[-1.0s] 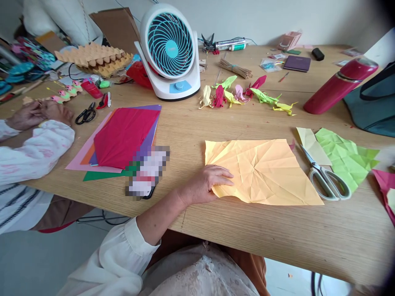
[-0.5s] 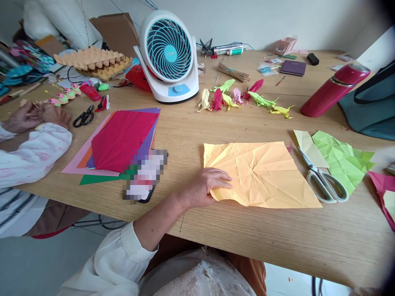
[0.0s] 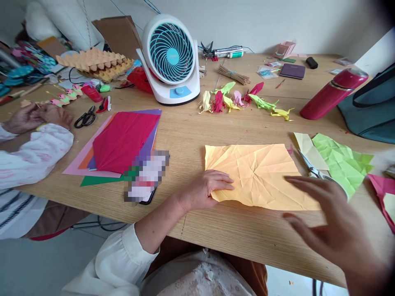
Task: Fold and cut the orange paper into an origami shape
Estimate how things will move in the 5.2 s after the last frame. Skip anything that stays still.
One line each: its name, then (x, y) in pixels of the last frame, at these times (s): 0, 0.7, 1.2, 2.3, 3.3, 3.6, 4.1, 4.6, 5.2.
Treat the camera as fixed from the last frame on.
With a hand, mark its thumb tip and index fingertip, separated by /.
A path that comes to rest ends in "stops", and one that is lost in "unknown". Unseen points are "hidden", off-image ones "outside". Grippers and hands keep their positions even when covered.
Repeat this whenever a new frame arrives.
orange paper sheet: (257, 175) (252, 173) (249, 174) (248, 178) (248, 184) (244, 182) (239, 183) stops
left hand: (224, 201)/(235, 192) (222, 194)/(231, 191) (220, 195)/(227, 192) (211, 190)/(216, 189) (199, 200)/(204, 201) (198, 186)/(199, 191) (198, 191)/(197, 191) (189, 184)/(195, 183) (191, 176)/(188, 182)
right hand: (276, 215)/(275, 187) (286, 202)/(272, 185) (284, 206)/(270, 188) (301, 214)/(287, 206) (303, 215)/(295, 209) (298, 201)/(296, 202) (288, 190)/(298, 203) (293, 211)/(292, 210) (285, 200)/(292, 202)

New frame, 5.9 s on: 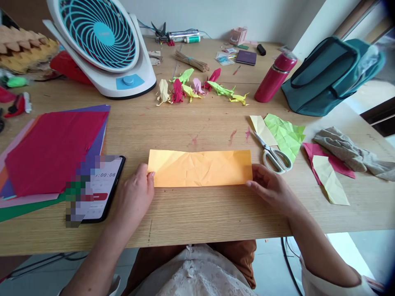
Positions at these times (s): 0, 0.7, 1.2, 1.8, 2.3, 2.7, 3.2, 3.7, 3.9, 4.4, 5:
orange paper sheet: (200, 169) (205, 177) (199, 172) (195, 179) (199, 180) (198, 185) (195, 181) (197, 167) (195, 163) (196, 159) (196, 164)
left hand: (150, 173)/(149, 179) (153, 177)/(147, 150) (187, 195)/(199, 178) (179, 206)/(192, 190) (180, 200)/(193, 186) (172, 198)/(185, 189) (165, 199)/(177, 189) (166, 188)/(164, 198) (166, 182)/(165, 188) (166, 173)/(157, 185) (165, 174)/(161, 182)
right hand: (244, 180)/(245, 175) (249, 199)/(235, 195) (225, 211)/(222, 192) (239, 179)/(222, 170) (229, 184)/(214, 171) (230, 195)/(215, 183) (238, 199)/(220, 189) (232, 179)/(245, 192) (228, 169)/(246, 179) (226, 161)/(242, 172) (224, 154)/(227, 151)

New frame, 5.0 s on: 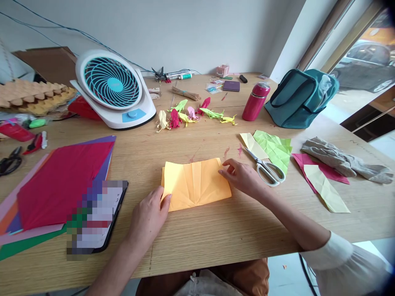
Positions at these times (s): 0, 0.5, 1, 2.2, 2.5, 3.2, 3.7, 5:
orange paper sheet: (195, 183) (196, 184) (198, 183) (198, 206) (198, 207) (195, 208) (195, 211) (196, 212)
left hand: (167, 196)/(162, 204) (167, 196)/(166, 203) (182, 173)/(182, 154) (192, 180)/(185, 186) (192, 181)/(186, 188) (192, 182)/(186, 188) (192, 182)/(181, 188) (194, 182)/(192, 182)
right hand: (220, 172)/(223, 169) (209, 162)/(214, 157) (213, 163)/(212, 155) (206, 170)/(215, 174) (207, 171)/(212, 174) stops

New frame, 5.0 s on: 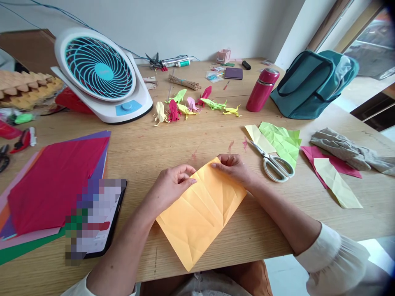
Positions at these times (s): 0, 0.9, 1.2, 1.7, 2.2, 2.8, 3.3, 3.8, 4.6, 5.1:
orange paper sheet: (201, 212) (203, 196) (203, 197) (202, 196) (201, 194) (199, 188) stops
left hand: (198, 180)/(196, 180) (193, 174)/(184, 175) (191, 172)/(184, 177) (188, 172)/(183, 178) (187, 171)/(182, 177) (182, 169)/(178, 175) (182, 169)/(178, 175) (182, 168)/(179, 173) (179, 166)/(180, 166) (178, 167)/(179, 170)
right hand: (210, 168)/(215, 170) (215, 158)/(221, 165) (214, 158)/(222, 166) (214, 159)/(221, 165) (217, 157)/(215, 150) (219, 155)/(224, 151) (225, 159)/(229, 158) (223, 157)/(228, 164) (223, 155)/(230, 166) (222, 157)/(230, 161)

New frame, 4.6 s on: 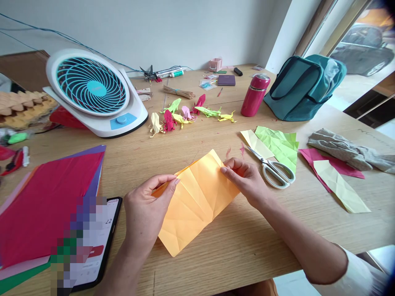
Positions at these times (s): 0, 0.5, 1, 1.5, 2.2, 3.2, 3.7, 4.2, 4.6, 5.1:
orange paper sheet: (196, 200) (198, 202) (200, 207) (194, 227) (193, 229) (190, 226) (188, 226) (191, 225) (192, 224) (195, 229)
left hand: (174, 181)/(176, 180) (174, 182)/(175, 184) (183, 182)/(181, 170) (198, 175)/(199, 178) (197, 179)/(194, 184) (188, 176)/(182, 182) (188, 175)/(183, 180) (189, 175)/(187, 175) (188, 174)/(186, 168) (195, 173)/(192, 173)
right hand: (219, 167)/(228, 177) (219, 169)/(227, 172) (218, 172)/(226, 172) (213, 181)/(217, 181) (212, 180)/(215, 180) (213, 179)/(218, 183) (212, 183)/(218, 187) (214, 181)/(212, 191) (215, 186)/(210, 192) (218, 183)/(216, 190)

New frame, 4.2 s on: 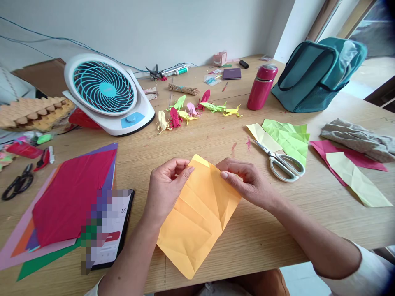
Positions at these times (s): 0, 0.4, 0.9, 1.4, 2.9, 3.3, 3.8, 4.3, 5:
orange paper sheet: (197, 214) (198, 212) (201, 217) (201, 218) (196, 200) (213, 145) (214, 182) (210, 189) (211, 191)
left hand: (195, 168)/(193, 168) (194, 166)/(192, 161) (201, 165)/(198, 166) (202, 165)/(198, 167) (180, 153)/(172, 156) (198, 100)/(196, 102) (203, 215)/(208, 221) (207, 230)/(213, 235) (209, 239)/(217, 233)
right hand: (219, 172)/(217, 182) (219, 177)/(215, 183) (223, 175)/(221, 181) (224, 177)/(225, 184) (223, 171)/(222, 158) (243, 150)/(239, 150) (244, 178)/(233, 178) (247, 222)/(232, 213) (247, 242)/(236, 233)

